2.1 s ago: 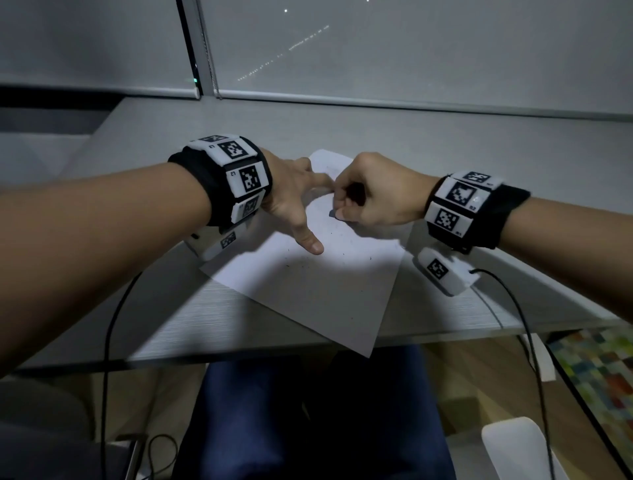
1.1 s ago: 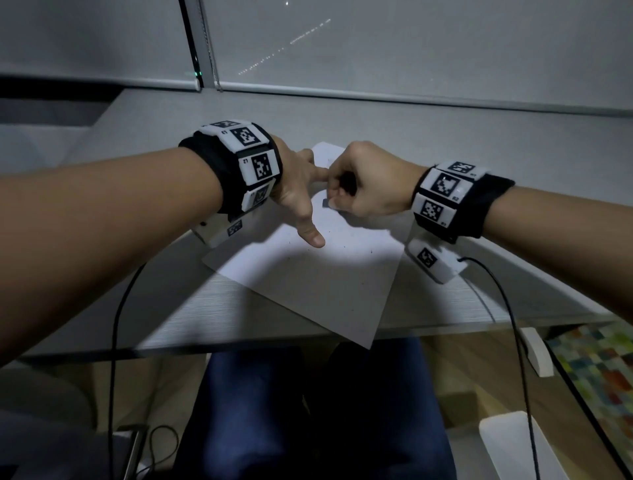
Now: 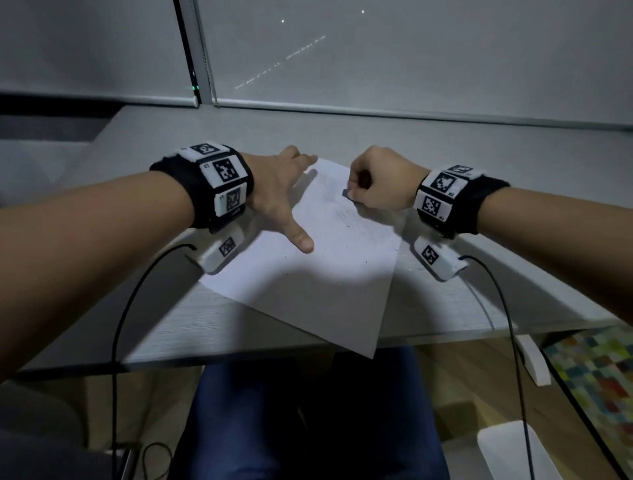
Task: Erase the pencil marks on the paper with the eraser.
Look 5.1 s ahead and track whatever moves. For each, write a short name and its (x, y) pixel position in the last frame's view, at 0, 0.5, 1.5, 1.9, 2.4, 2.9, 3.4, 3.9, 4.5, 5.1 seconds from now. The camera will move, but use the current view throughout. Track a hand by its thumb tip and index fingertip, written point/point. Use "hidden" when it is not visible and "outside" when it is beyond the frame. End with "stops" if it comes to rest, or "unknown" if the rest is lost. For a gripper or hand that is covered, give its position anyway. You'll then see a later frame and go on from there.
white sheet of paper: (311, 253) (313, 272) (313, 271) (313, 271) (313, 271) (313, 271) (285, 256) (279, 253) (281, 241) (283, 239)
small dark eraser: (346, 193) (315, 198) (329, 197) (332, 193) (330, 206) (340, 217) (358, 208) (351, 204) (337, 217) (347, 200)
left hand: (313, 251)/(311, 159) (289, 241)/(310, 180) (293, 245)/(330, 181) (293, 245)/(333, 181) (293, 244)/(335, 180) (291, 245)/(331, 176) (294, 225)/(314, 197) (336, 238)/(340, 201) (352, 241)/(317, 216) (352, 243)/(334, 200)
right hand: (347, 192)/(357, 194) (320, 196)/(325, 198) (336, 194)/(339, 201) (335, 189)/(342, 196) (337, 202)/(342, 206) (345, 218)/(352, 218) (361, 205)/(369, 205) (351, 201)/(360, 204) (344, 214)/(349, 218) (349, 199)/(358, 203)

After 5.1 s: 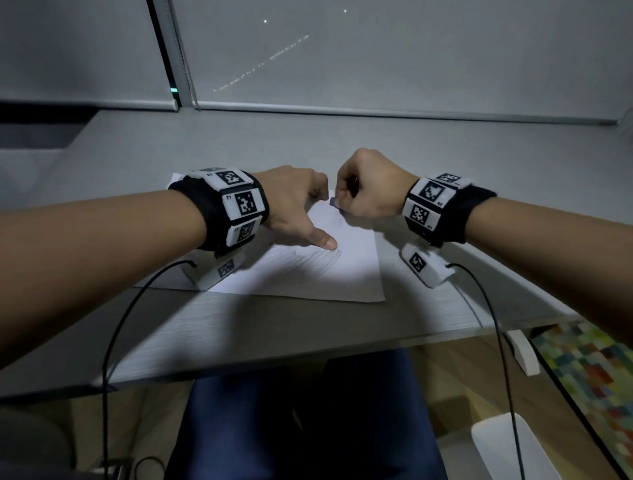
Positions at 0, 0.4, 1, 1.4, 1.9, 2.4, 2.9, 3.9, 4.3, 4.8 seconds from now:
white sheet of paper: (270, 245) (270, 245) (270, 245) (270, 245) (270, 245) (256, 238) (286, 256) stops
small dark eraser: (333, 202) (346, 203) (336, 226) (333, 232) (344, 232) (339, 204) (311, 207) (310, 227) (316, 231) (321, 227)
left hand: (339, 246)/(320, 202) (339, 244)/(343, 199) (340, 247)/(342, 200) (338, 248)/(339, 203) (340, 244)/(339, 194) (292, 186)/(284, 154) (311, 258)/(311, 199) (314, 262)/(321, 201) (322, 270)/(324, 205) (324, 269)/(328, 199)
right hand: (335, 201)/(344, 205) (349, 199)/(355, 204) (343, 221)/(350, 224) (341, 229)/(348, 231) (351, 225)/(353, 227) (343, 209)/(348, 210) (316, 202)/(324, 202) (315, 226)/(321, 226) (322, 231)/(329, 231) (323, 225)/(331, 225)

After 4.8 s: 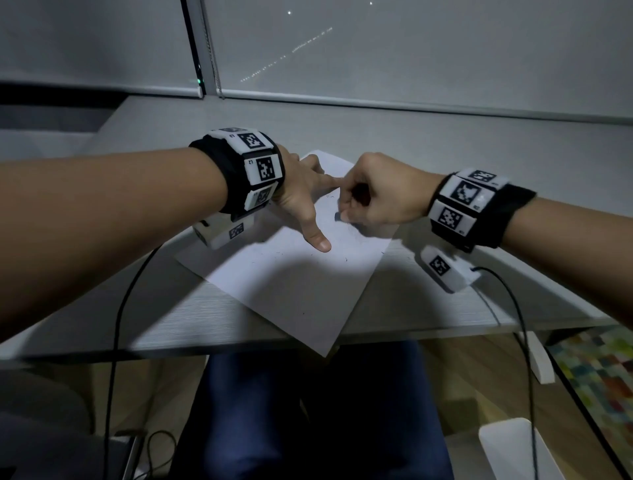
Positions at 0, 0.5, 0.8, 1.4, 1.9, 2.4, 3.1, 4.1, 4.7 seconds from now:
white sheet of paper: (303, 244) (295, 234) (291, 228) (290, 230) (290, 230) (290, 230) (285, 215) stops
small dark eraser: (338, 217) (350, 192) (338, 195) (337, 197) (333, 218) (339, 232) (338, 202) (338, 190) (330, 223)
left hand: (340, 256)/(347, 189) (322, 244)/(339, 181) (338, 239)/(336, 186) (329, 240)/(341, 184) (333, 248)/(344, 199) (330, 247)/(347, 197) (333, 251)/(342, 191) (328, 249)/(340, 186) (329, 251)/(345, 204)
right hand: (341, 214)/(348, 215) (357, 187)/(356, 190) (346, 191)/(350, 196) (343, 195)/(348, 197) (343, 218)/(348, 221) (347, 231)/(351, 233) (341, 201)/(349, 203) (346, 186)/(352, 192) (338, 220)/(345, 222)

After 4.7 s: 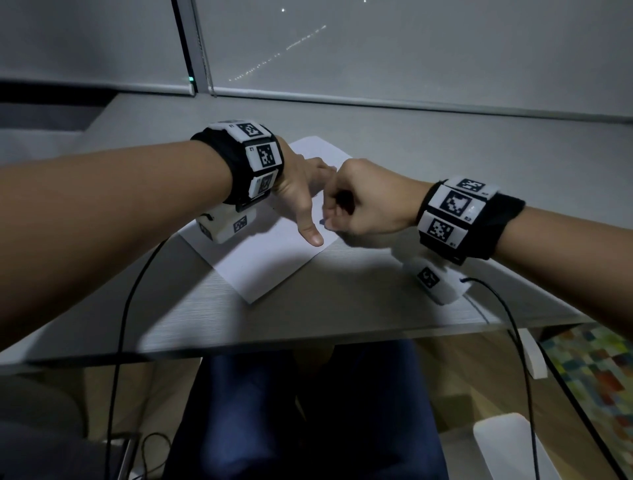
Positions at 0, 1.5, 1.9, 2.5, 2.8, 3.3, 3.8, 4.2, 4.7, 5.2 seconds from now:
white sheet of paper: (277, 215) (262, 242) (258, 248) stops
small dark eraser: (323, 222) (328, 182) (315, 202) (320, 187) (315, 194) (313, 191) (333, 186) (331, 189) (332, 180) (332, 181)
left hand: (323, 251)/(339, 203) (332, 229)/(323, 171) (321, 235)/(326, 187) (320, 238)/(322, 180) (320, 237)/(323, 179) (321, 238)/(320, 179) (317, 239)/(334, 177) (325, 243)/(339, 183) (324, 243)/(339, 179) (326, 241)/(339, 175)
right hand: (332, 219)/(339, 221) (335, 180)/(339, 182) (322, 198)/(327, 200) (324, 184)/(332, 188) (324, 189)/(330, 195) (321, 186)/(327, 191) (336, 186)/(345, 188) (335, 187)/(344, 190) (336, 180)/(346, 184) (336, 180)/(344, 183)

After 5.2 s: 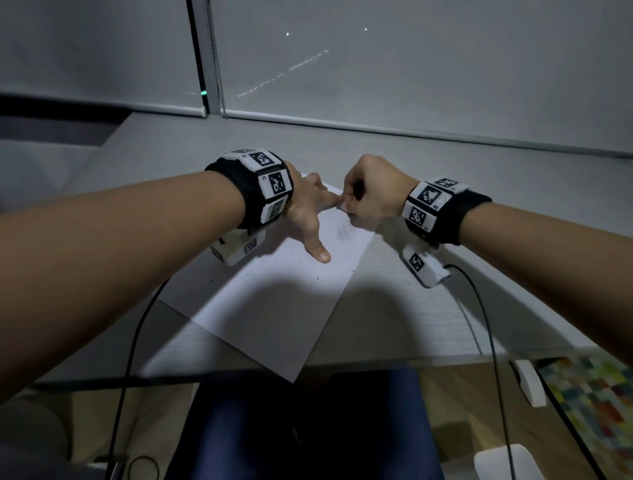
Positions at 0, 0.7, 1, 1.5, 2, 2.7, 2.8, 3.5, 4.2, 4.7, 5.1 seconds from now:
white sheet of paper: (267, 270) (265, 245) stops
small dark eraser: (340, 206) (328, 223) (338, 214) (322, 231) (326, 225) (325, 230) (327, 227) (345, 214) (343, 225) (336, 226) (339, 228)
left hand: (335, 266)/(347, 200) (328, 259)/(335, 211) (327, 257)/(340, 211) (324, 259)/(329, 221) (326, 260)/(333, 212) (327, 260)/(336, 214) (327, 261)/(339, 212) (328, 260)/(349, 209) (331, 263)/(348, 212) (330, 261)/(340, 211) (330, 262)/(345, 212)
right hand: (344, 205)/(352, 208) (335, 222)/(341, 225) (347, 213)/(350, 220) (332, 229)/(338, 233) (335, 222)/(343, 226) (334, 226)/(339, 231) (333, 226)/(342, 230) (352, 215)/(358, 217) (349, 223)/(356, 227) (343, 224)/(349, 228) (345, 226)/(350, 231)

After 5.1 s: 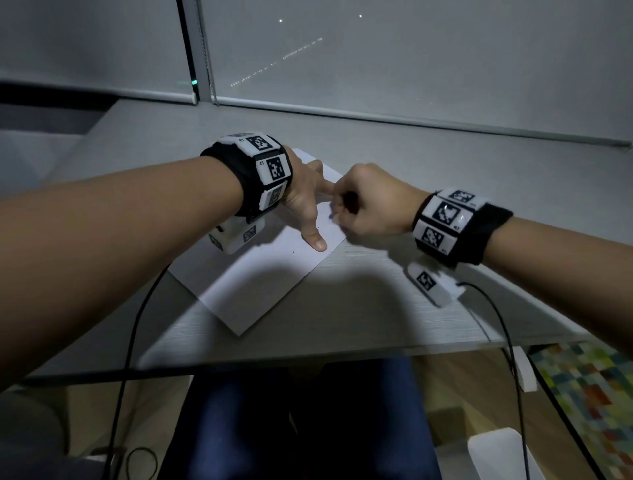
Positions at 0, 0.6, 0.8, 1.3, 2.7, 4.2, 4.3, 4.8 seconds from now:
white sheet of paper: (265, 236) (270, 218) (292, 205) (307, 211) (311, 227) (290, 253) stops
small dark eraser: (334, 217) (338, 202) (351, 212) (320, 207) (346, 207) (351, 217) (357, 206) (330, 223)
left hand: (325, 251)/(340, 201) (312, 228)/(323, 190) (300, 224)/(295, 193) (316, 230)/(312, 190) (272, 236)/(306, 202) (333, 248)/(348, 202) (333, 246)/(351, 199) (334, 249)/(336, 207)
right hand: (340, 215)/(346, 220) (341, 203)/(347, 205) (352, 209)/(361, 210) (325, 205)/(330, 210) (351, 205)/(355, 206) (352, 217)/(360, 218) (357, 206)/(367, 209) (338, 220)/(343, 224)

